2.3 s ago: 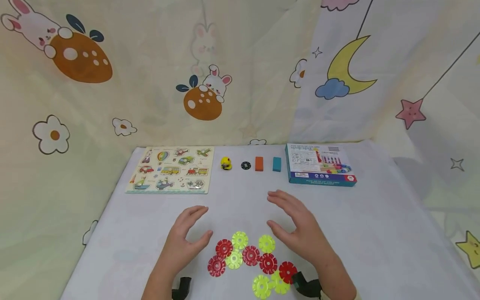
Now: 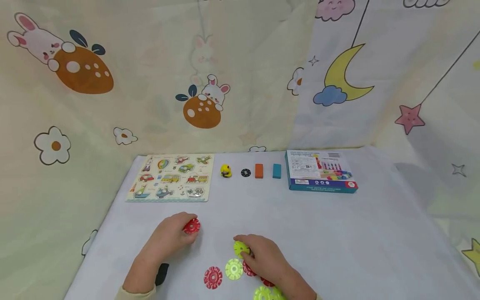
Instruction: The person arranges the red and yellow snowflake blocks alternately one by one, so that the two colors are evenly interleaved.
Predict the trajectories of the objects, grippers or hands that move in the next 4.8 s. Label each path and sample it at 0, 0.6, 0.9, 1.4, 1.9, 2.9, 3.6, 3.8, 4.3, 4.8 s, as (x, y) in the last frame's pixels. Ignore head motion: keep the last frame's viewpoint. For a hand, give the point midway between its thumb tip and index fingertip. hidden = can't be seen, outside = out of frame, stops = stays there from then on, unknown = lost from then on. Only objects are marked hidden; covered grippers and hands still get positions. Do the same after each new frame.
red snowflake block: (191, 226) (171, 220) (170, 223) (175, 219) stops
yellow snowflake block: (241, 247) (243, 250) (243, 249) (240, 234) (205, 216) (191, 218) stops
left hand: (199, 228) (177, 222) (174, 224) (177, 224) (177, 224) (177, 221) (190, 220) stops
right hand: (238, 248) (239, 253) (239, 253) (239, 235) (205, 218) (194, 220) (195, 219) (197, 225) (206, 265) (210, 283)

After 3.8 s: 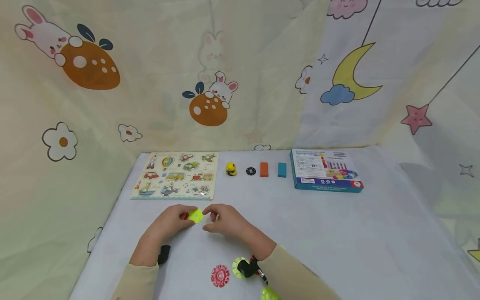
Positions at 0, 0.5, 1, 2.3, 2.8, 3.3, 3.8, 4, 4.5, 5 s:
red snowflake block: (220, 276) (220, 276) (219, 275) (210, 215) stops
left hand: (197, 218) (197, 218) (197, 218) (197, 218) (201, 216) (211, 218) stops
right hand: (204, 223) (215, 264) (218, 281) (209, 217) (214, 218) (216, 218) (226, 245) (234, 260) (239, 272) (236, 263)

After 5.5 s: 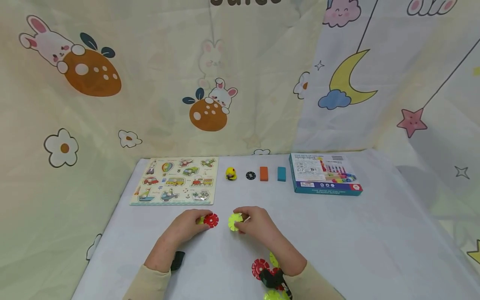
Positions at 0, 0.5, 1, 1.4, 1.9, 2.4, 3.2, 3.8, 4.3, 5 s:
red snowflake block: (259, 268) (259, 268) (259, 268) (259, 268) (259, 268) (261, 268) (258, 271) (249, 220) (242, 219) (241, 219)
left hand: (212, 222) (212, 222) (214, 221) (227, 222) (227, 222) (227, 222) (227, 221) (227, 222) (227, 222) (239, 220)
right hand: (233, 221) (228, 218) (231, 221) (231, 221) (247, 237) (260, 271) (257, 274) (247, 222) stops

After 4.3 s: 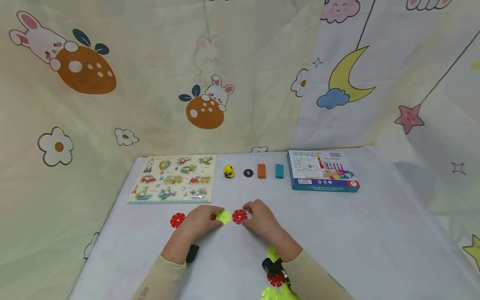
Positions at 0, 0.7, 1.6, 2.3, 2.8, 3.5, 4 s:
yellow snowflake block: (273, 254) (273, 254) (276, 254) (262, 217) (255, 216) stops
left hand: (225, 220) (237, 218) (240, 219) (240, 220) (241, 220) (258, 218) (258, 218)
right hand: (243, 218) (243, 219) (275, 255) (261, 216) (259, 220) (263, 226) (275, 280)

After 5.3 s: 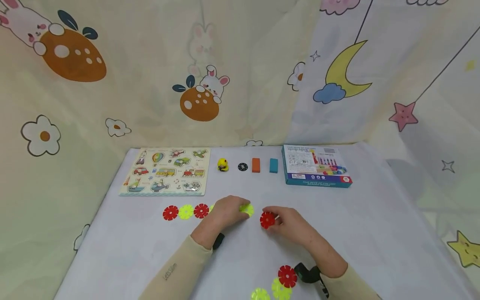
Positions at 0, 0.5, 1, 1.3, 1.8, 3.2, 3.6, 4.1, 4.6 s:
red snowflake block: (268, 220) (261, 208) (260, 208) (261, 208) (262, 204) stops
yellow snowflake block: (260, 295) (260, 295) (260, 295) (260, 295) (259, 293) (276, 210) stops
left hand: (251, 211) (251, 210) (258, 210) (263, 212) (264, 211) (264, 212) (274, 213) stops
right hand: (266, 223) (266, 211) (266, 212) (268, 214) (260, 298) (283, 213) (283, 213) (283, 229) (286, 283)

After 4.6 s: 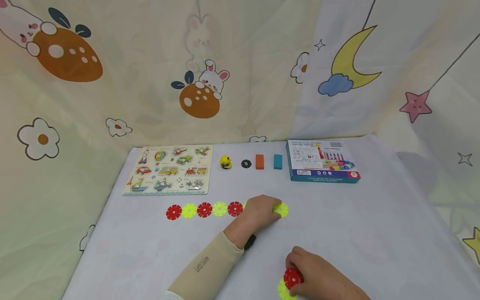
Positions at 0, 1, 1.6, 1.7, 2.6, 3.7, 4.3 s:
red snowflake block: (293, 278) (297, 209) stops
yellow snowflake block: (287, 291) (287, 291) (287, 291) (287, 291) (287, 285) (312, 210) (311, 209)
left hand: (283, 211) (283, 213) (298, 212) (300, 213) stops
right hand: (291, 284) (302, 211) (303, 211) (303, 211) (286, 291) (319, 212) (317, 211)

